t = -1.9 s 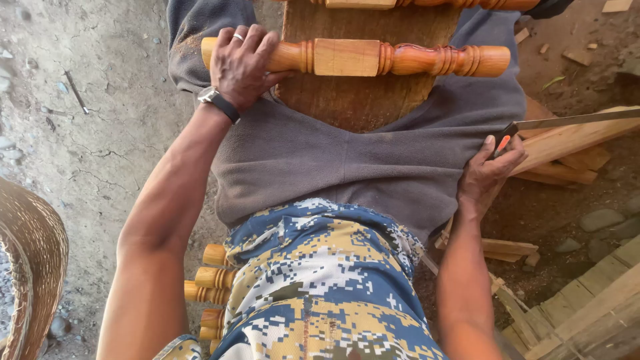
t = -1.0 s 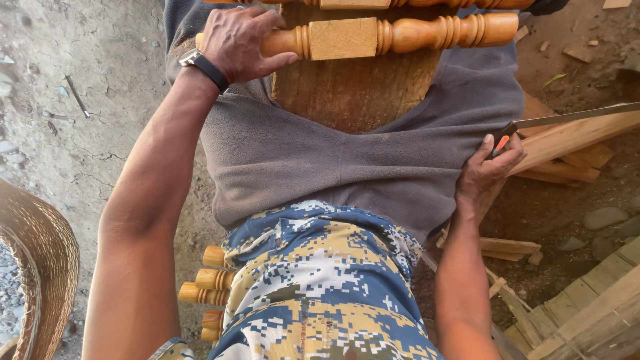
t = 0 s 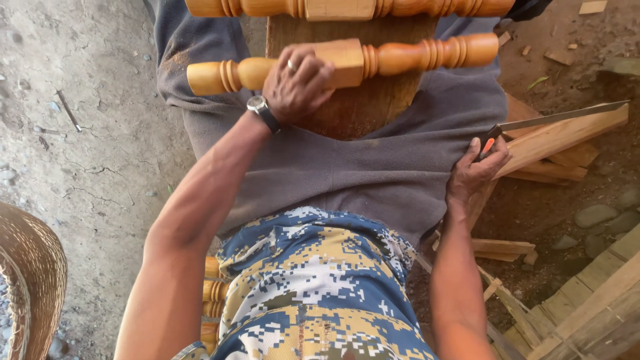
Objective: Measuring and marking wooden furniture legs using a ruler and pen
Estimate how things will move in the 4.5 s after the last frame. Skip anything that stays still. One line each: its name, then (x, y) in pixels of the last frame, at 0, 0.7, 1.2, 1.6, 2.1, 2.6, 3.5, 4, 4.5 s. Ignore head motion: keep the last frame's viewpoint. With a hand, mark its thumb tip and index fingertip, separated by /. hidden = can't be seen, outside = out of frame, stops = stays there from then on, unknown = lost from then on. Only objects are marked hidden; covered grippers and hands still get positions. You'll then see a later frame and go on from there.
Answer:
turned wooden furniture leg: (333, 64) (342, 185) (317, 175) (355, 176) (355, 144) (336, 106) (317, 85) (349, 84) (347, 124)
metal try square ruler: (555, 117) (554, 132) (541, 107) (559, 110) (560, 105) (570, 117) (556, 81) (558, 91) (580, 133)
pen with orange cap: (487, 147) (488, 156) (473, 136) (490, 139) (492, 135) (494, 147) (444, 151) (449, 157) (470, 168)
left hand: (333, 74)/(330, 62) (324, 166)/(320, 184) (343, 160)/(340, 175) (325, 153)/(328, 165) (342, 152)/(349, 161) (343, 135)/(333, 120) (278, 90)/(358, 49) (325, 96)/(345, 53) (345, 136)/(346, 112)
right hand: (475, 141)/(494, 135) (479, 148)/(497, 145) (464, 129)/(481, 124) (481, 135)/(498, 129) (483, 128)/(497, 124) (483, 137)/(501, 135) (440, 147)/(463, 131) (446, 153)/(467, 138) (465, 158)/(488, 151)

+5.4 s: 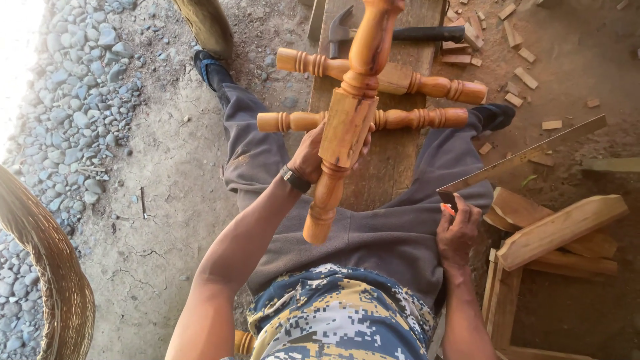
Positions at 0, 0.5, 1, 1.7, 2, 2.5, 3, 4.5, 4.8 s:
turned wooden furniture leg: (347, 128) (345, 156) (348, 160) (342, 158) stops
turned wooden furniture leg: (374, 120) (374, 120) (374, 120) (374, 120) (343, 111) (336, 125) (315, 169) (307, 161) (310, 163)
metal try square ruler: (518, 158) (531, 173) (530, 164) (518, 164) (515, 164) (536, 187) (363, 130) (313, 148) (317, 150)
pen with orange cap: (448, 210) (459, 208) (463, 204) (465, 201) (463, 199) (474, 235) (402, 210) (362, 195) (364, 198)
left hand: (327, 110)/(356, 122) (352, 170)/(341, 141) (353, 175)/(345, 146) (347, 166)/(335, 126) (316, 131)/(304, 97) (324, 142)/(306, 134) (310, 200)/(303, 170) (312, 197)/(316, 174) (316, 199)/(318, 174)
right hand: (442, 202)/(455, 193) (447, 200)/(464, 193) (451, 194)/(468, 188) (450, 191)/(467, 186) (451, 195)/(463, 186) (468, 214)/(480, 211) (371, 203)/(382, 187) (336, 203)/(340, 205) (340, 203)/(342, 207)

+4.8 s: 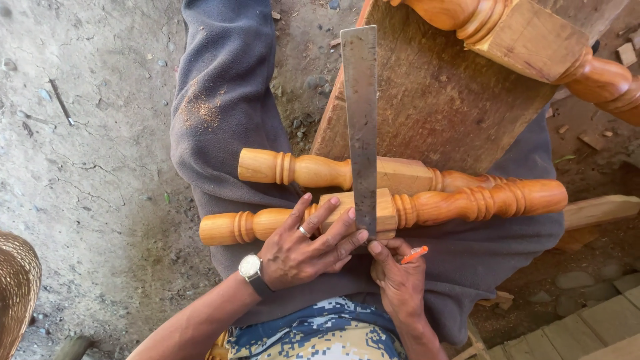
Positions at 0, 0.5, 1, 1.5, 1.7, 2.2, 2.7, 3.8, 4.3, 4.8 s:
turned wooden furniture leg: (358, 213) (360, 212) (357, 214) (356, 215) (358, 214) (358, 211) (358, 212) (350, 218) (358, 234) (364, 220)
metal try square ruler: (362, 140) (363, 138) (359, 142) (363, 131) (364, 132) (366, 144) (364, 147) (400, 169) (370, 140) (373, 136)
pen with orange cap: (412, 256) (414, 256) (434, 291) (405, 273) (403, 272) (405, 283) (415, 297) (399, 316) (418, 285) (418, 265)
left hand: (349, 249)/(366, 230) (349, 250)/(366, 229) (348, 251)/(364, 230) (350, 250)/(365, 230) (350, 250)/(365, 227) (352, 245)/(367, 222) (352, 248)/(366, 223) (380, 271)/(365, 257) (390, 261)/(385, 244) (387, 254)/(394, 246)
right hand: (376, 247)/(378, 251) (377, 248)/(378, 253) (422, 277)/(414, 261) (385, 252)/(391, 239) (384, 249)/(390, 237) (386, 261)/(391, 248) (395, 271)/(398, 263) (394, 285)/(384, 269) (390, 264)/(391, 229) (399, 257)/(398, 213)

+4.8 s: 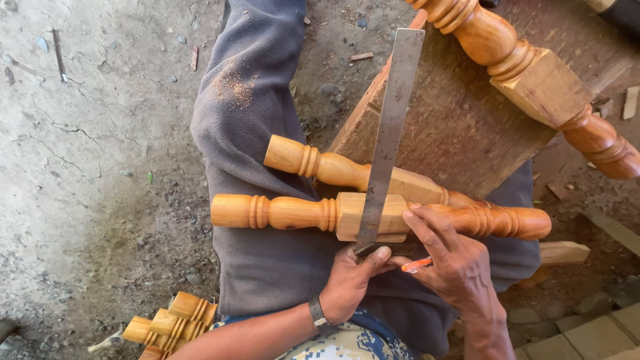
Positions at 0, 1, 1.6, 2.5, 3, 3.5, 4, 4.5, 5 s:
metal try square ruler: (390, 140) (387, 126) (386, 127) (400, 134) (397, 132) (399, 130) (400, 133) (454, 166) (480, 240)
pen with orange cap: (418, 265) (417, 260) (488, 256) (376, 294) (362, 280) (360, 273) (353, 293) (429, 346) outside
left hand: (386, 253)/(392, 247) (379, 247)/(388, 248) (378, 243)/(391, 238) (379, 254)/(383, 259) (382, 262)/(381, 266) (380, 255)/(378, 268) (383, 245)/(379, 255) (397, 283)/(404, 273) (395, 359)/(412, 306)
right hand: (397, 257)/(409, 214) (396, 256)/(409, 210) (476, 249)/(450, 241) (367, 280)/(364, 274) (358, 273)/(359, 255) (354, 267)/(358, 248) (345, 284)/(351, 265) (423, 306)/(423, 300) (416, 339)/(444, 345)

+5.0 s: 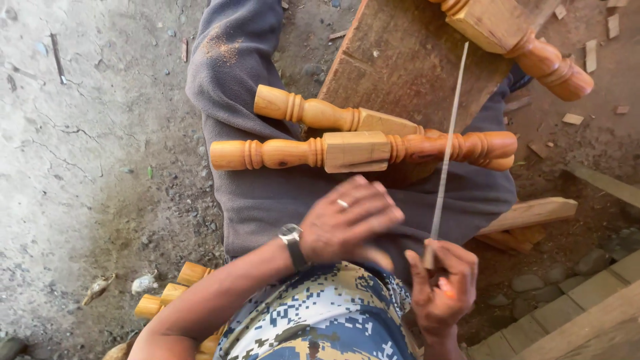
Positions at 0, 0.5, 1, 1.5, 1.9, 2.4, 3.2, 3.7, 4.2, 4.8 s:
turned wooden furniture leg: (356, 151) (350, 142) (353, 117) (357, 110) (359, 108) (359, 106) (360, 108) (358, 110) (356, 105) (353, 112)
metal try square ruler: (449, 150) (383, 113) (353, 57) (372, 55) (341, 65) (353, 72) (346, 84) (367, 132) (343, 55) (348, 63)
pen with orange cap: (446, 288) (436, 214) (375, 166) (401, 165) (406, 163) (406, 161) (405, 166) (397, 162) (392, 161) (397, 159)
left hand: (391, 268)/(398, 210) (341, 166)/(333, 121) (350, 170)/(353, 102) (338, 138)/(357, 115) (340, 138)/(360, 115) (345, 138)/(362, 112) (344, 137)/(358, 117) (342, 132)/(360, 118) (345, 135)/(360, 118) (341, 147)/(358, 117)
right hand: (410, 254)/(434, 251) (403, 205)/(419, 197) (343, 164)/(355, 165) (367, 165)/(370, 167) (371, 163)/(373, 164) (375, 164)/(375, 167) (370, 171)/(371, 172) (366, 163)/(364, 163) (358, 158)/(361, 160) (369, 158)/(371, 162)

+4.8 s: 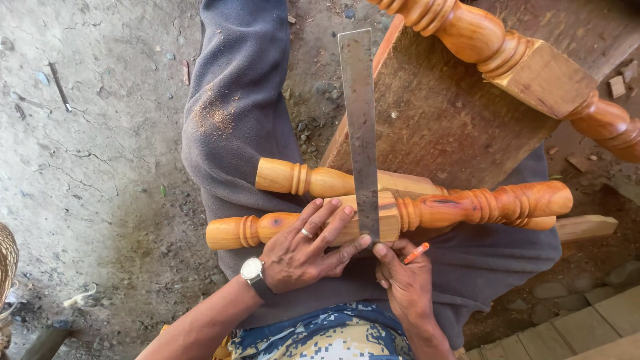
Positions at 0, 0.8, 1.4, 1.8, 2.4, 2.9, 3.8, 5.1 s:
turned wooden furniture leg: (363, 218) (363, 221) (356, 215) (345, 215) (354, 204) (347, 204) (363, 184) (365, 179)
metal try square ruler: (362, 140) (359, 141) (356, 146) (358, 153) (358, 183) (348, 186) (486, 245) (327, 94)
pen with orange cap: (414, 254) (413, 257) (446, 284) (403, 261) (403, 275) (378, 246) (482, 294) (399, 210)
left hand: (349, 254)/(367, 234) (347, 257)/(367, 237) (346, 246)/(363, 228) (342, 240)/(360, 229) (335, 233)/(360, 221) (332, 238)/(350, 218) (337, 200)/(332, 172) (361, 217)/(353, 188)
right hand: (381, 249)/(384, 253) (379, 251)/(381, 257) (467, 276)/(428, 239) (385, 243)/(387, 233) (384, 263)/(385, 248) (359, 235)/(352, 228) (476, 274)/(471, 264) (374, 199)/(375, 198)

